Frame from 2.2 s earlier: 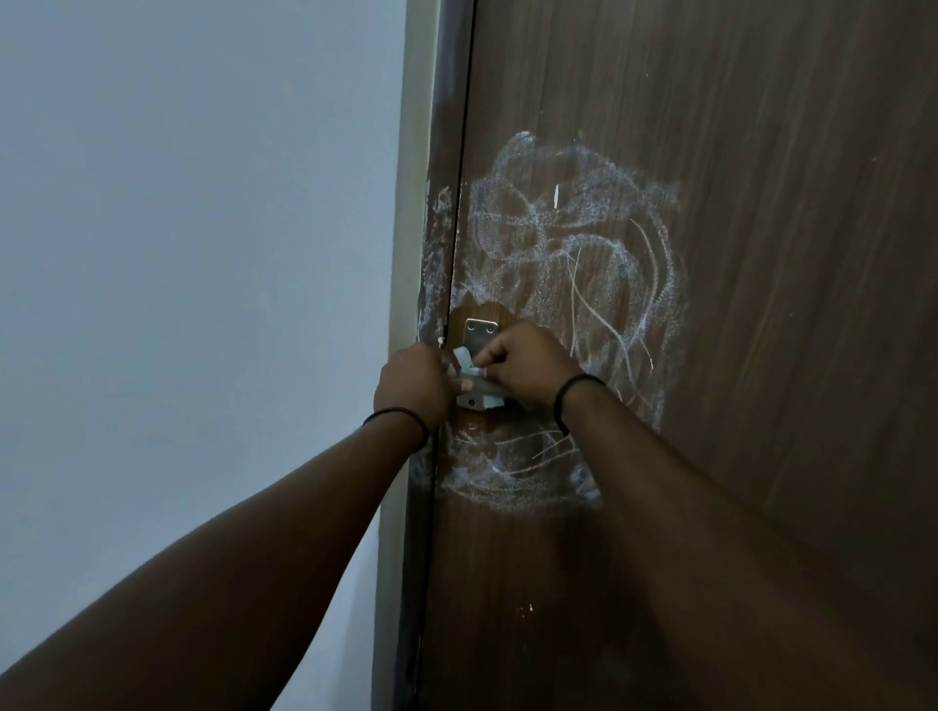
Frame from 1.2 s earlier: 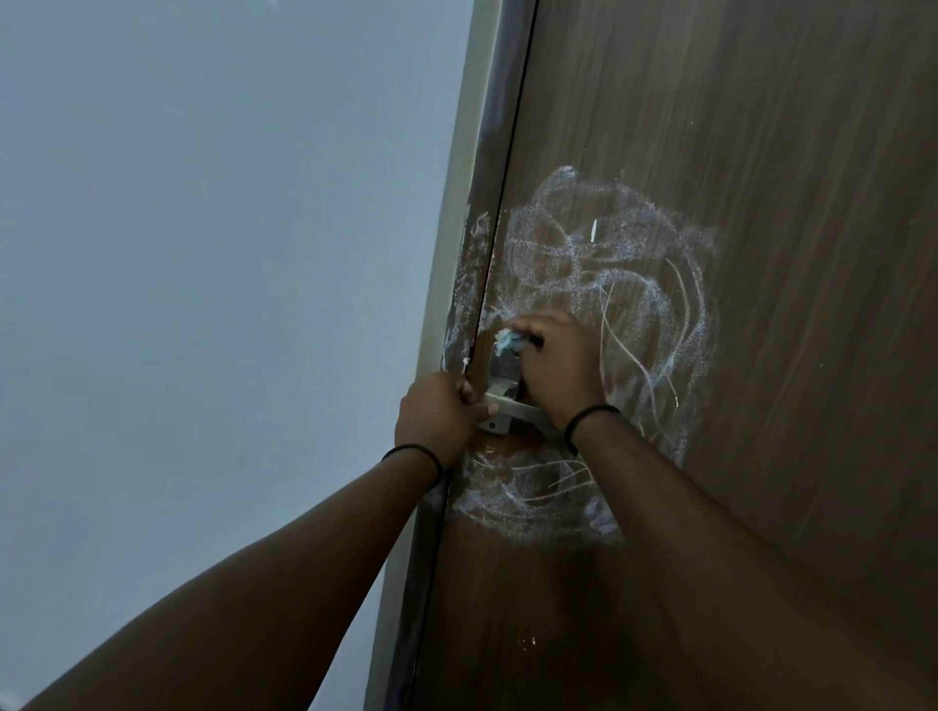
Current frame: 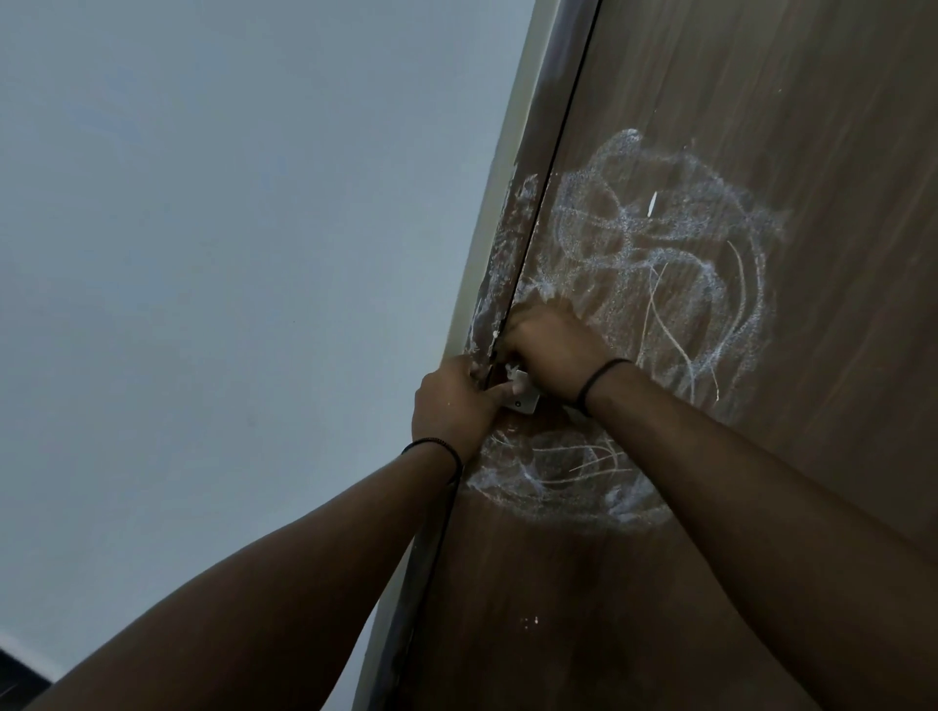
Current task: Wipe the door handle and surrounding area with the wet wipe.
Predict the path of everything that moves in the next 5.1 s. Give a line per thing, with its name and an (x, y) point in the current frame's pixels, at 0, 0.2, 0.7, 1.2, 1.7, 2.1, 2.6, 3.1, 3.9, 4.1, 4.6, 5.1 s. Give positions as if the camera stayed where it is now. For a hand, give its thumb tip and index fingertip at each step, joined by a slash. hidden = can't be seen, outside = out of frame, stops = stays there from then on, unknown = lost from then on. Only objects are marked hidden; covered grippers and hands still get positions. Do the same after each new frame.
small white wet wipe: (513, 375) (516, 378) (542, 327) (549, 351) (553, 361) (527, 329) (523, 327) (504, 373) (530, 423) (522, 422) (524, 414) (526, 404)
left hand: (524, 380)/(487, 390) (525, 379)/(493, 384) (521, 381)/(507, 358) (519, 381)/(519, 359) (517, 383)/(508, 359) (538, 350)/(529, 322) (523, 333)/(524, 331) (500, 385)/(504, 375) (526, 418)/(528, 423) (511, 418)/(517, 428) (508, 424)/(517, 434) (481, 416)/(494, 432)
right hand: (522, 355)/(510, 359) (514, 356)/(507, 358) (555, 323)/(542, 324) (561, 352)/(558, 354) (571, 338)/(560, 349) (544, 317)/(527, 306) (585, 323)/(569, 324) (594, 346)/(578, 341) (534, 424)/(530, 421) (535, 417)/(530, 421) (529, 424)/(534, 411) (526, 416)/(528, 418)

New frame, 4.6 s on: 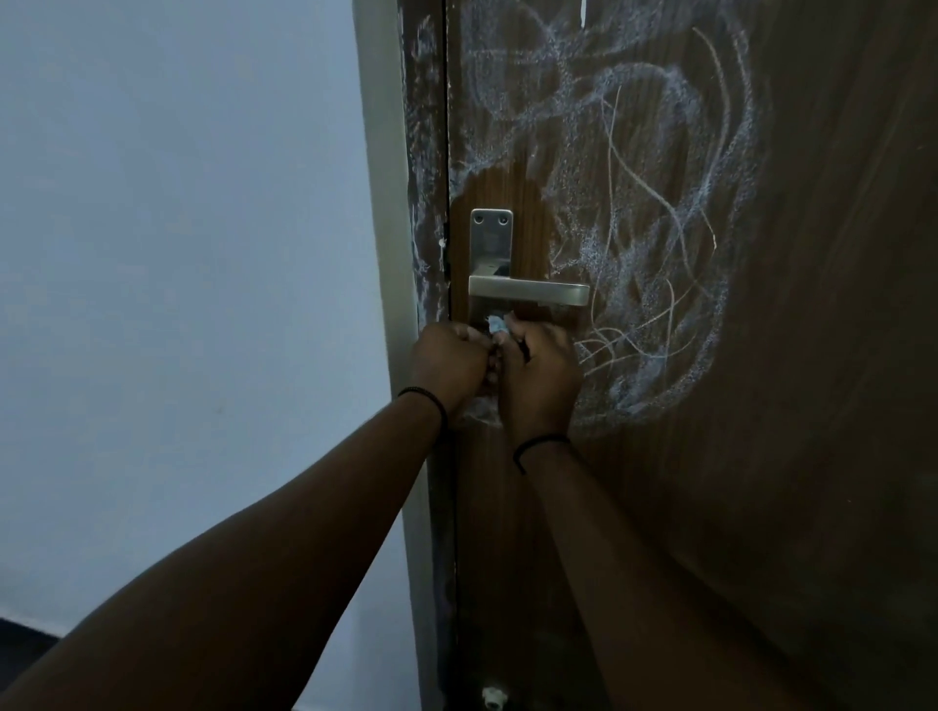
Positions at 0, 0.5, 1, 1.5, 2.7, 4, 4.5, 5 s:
small white wet wipe: (497, 325) (495, 315) (494, 315) (491, 312) (486, 200) (511, 261) (483, 235) (485, 257)
left hand: (483, 341)/(496, 351) (447, 340)/(466, 354) (430, 346)/(452, 362) (457, 362)/(479, 363) (451, 248)/(460, 239) (464, 276)/(487, 276) (456, 237)/(487, 236) (465, 257)/(471, 240)
right hand: (504, 335)/(508, 320) (498, 328)/(502, 329) (498, 317)/(497, 322) (497, 320)/(500, 329) (511, 194)/(489, 191) (515, 251)/(517, 262) (495, 227)/(489, 239) (494, 239)/(499, 255)

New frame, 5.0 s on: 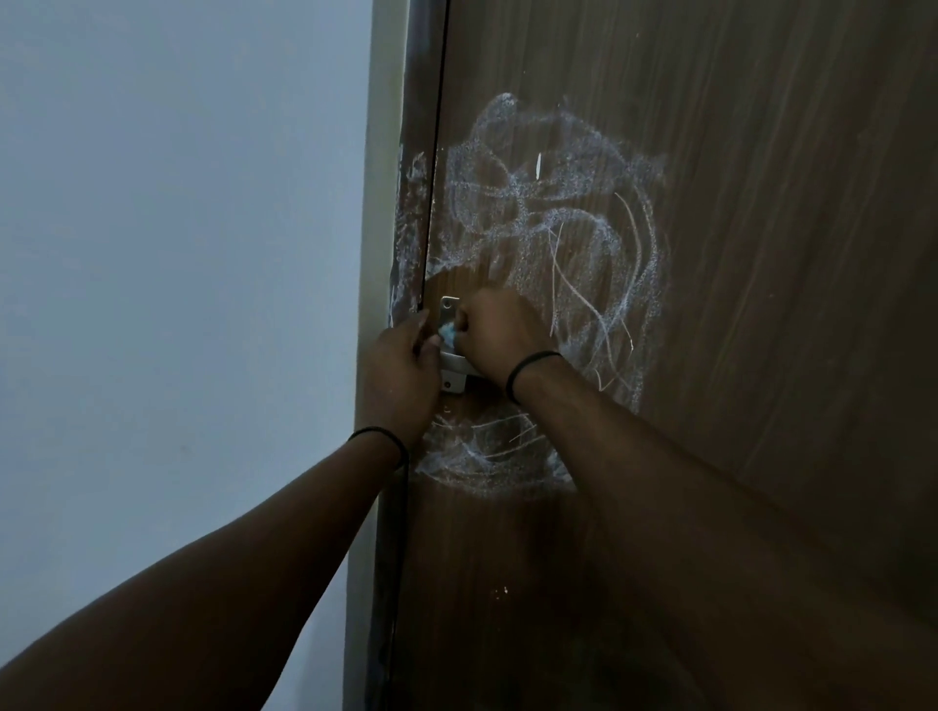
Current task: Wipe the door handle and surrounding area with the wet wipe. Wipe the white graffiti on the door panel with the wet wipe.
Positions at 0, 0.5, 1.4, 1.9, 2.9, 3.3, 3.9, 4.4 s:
small white wet wipe: (448, 336) (430, 350) (502, 399) (476, 270) (425, 261) (415, 271) (470, 238) (465, 234)
left hand: (432, 334)/(439, 321) (427, 349)/(427, 338) (489, 391)/(492, 399) (446, 334)/(441, 345) (475, 363)/(472, 344) (478, 363)/(477, 338) (475, 357)/(474, 342) (467, 324)/(462, 291)
right hand: (457, 322)/(461, 335) (499, 314)/(484, 315) (484, 414)/(499, 376) (484, 277)/(466, 244) (441, 270)/(434, 269) (434, 278)/(424, 280) (479, 244)/(480, 250) (471, 241)/(472, 249)

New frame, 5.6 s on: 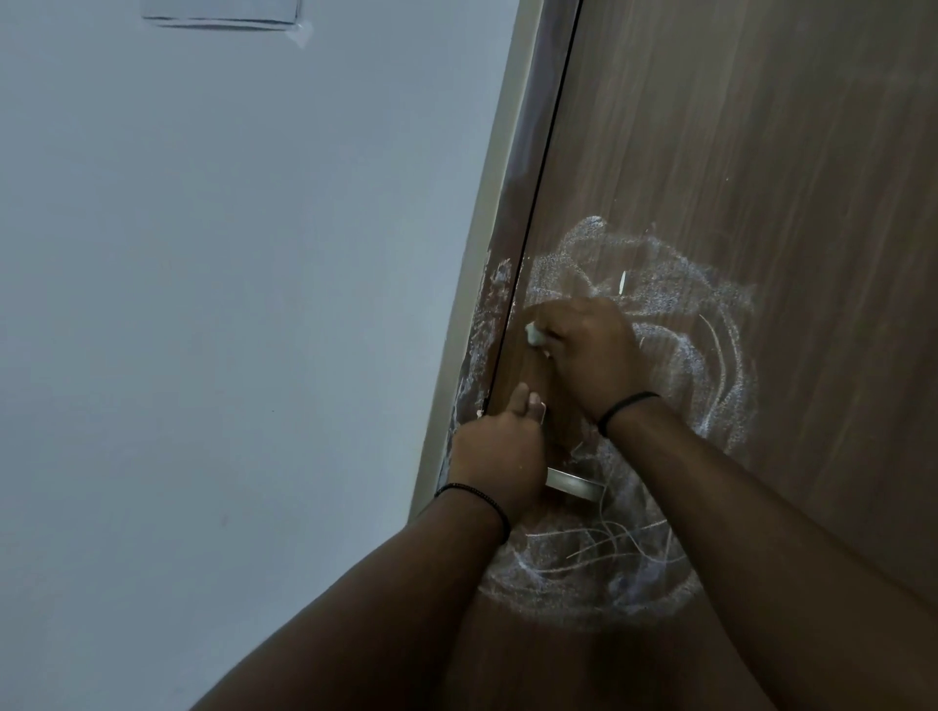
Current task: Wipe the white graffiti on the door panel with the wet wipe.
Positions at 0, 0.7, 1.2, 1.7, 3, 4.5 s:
small white wet wipe: (536, 336) (503, 317) (513, 301) (527, 293) (564, 337) (637, 379)
right hand: (546, 340)/(543, 347) (511, 320)/(518, 335) (524, 304)/(527, 314) (538, 292)/(540, 303) (572, 340)/(570, 348) (649, 383)/(647, 392)

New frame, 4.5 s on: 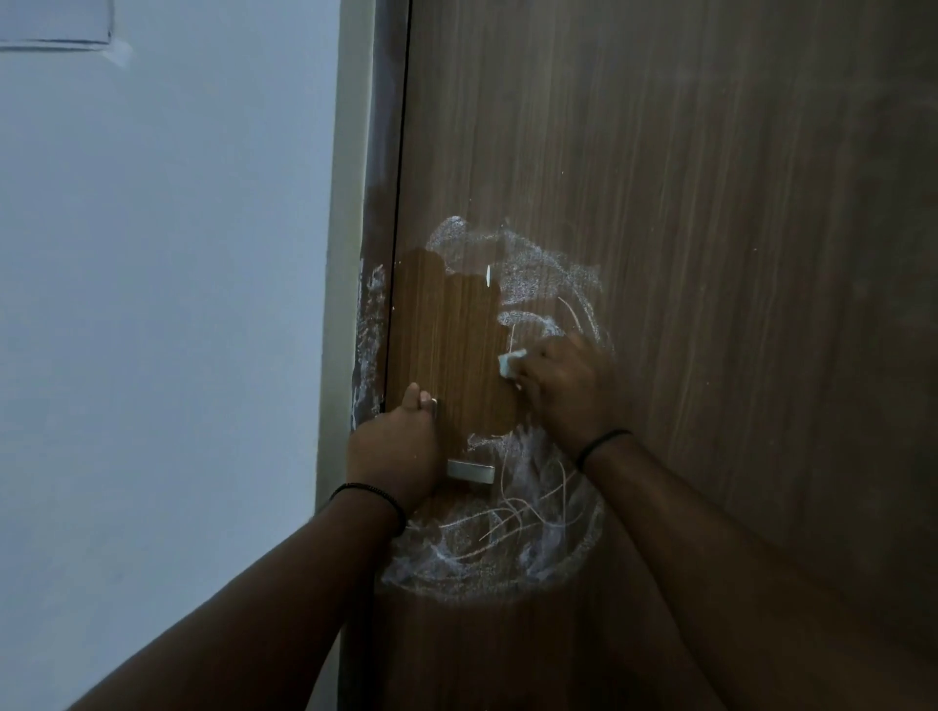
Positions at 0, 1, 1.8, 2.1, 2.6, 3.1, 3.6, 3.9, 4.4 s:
small white wet wipe: (510, 364) (510, 313) (521, 308) (477, 346) (473, 328) (474, 322) (471, 313) (455, 280) (434, 278)
right hand: (518, 365)/(522, 374) (521, 313)/(523, 328) (529, 311)/(533, 324) (482, 349)/(490, 360) (478, 334)/(483, 341) (482, 330)/(486, 337) (480, 316)/(483, 328) (459, 284)/(460, 296) (439, 279)/(443, 290)

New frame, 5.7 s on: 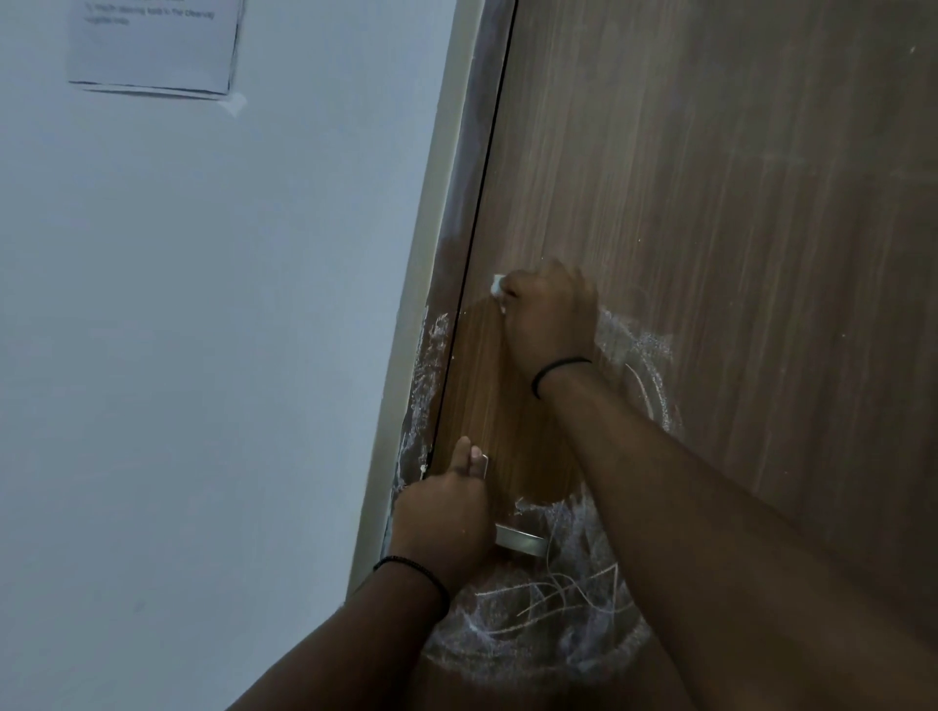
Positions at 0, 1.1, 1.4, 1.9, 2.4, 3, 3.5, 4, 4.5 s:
small white wet wipe: (498, 287) (471, 333) (492, 335) (528, 338) (548, 341) (608, 325) (620, 329) (616, 358) (585, 410)
right hand: (509, 286)/(507, 299) (498, 347)/(490, 337) (490, 342)/(474, 309) (524, 378)/(541, 321) (551, 384)/(563, 330) (599, 364)/(622, 315) (604, 372)/(633, 323) (605, 403)/(628, 351) (579, 457)/(597, 398)

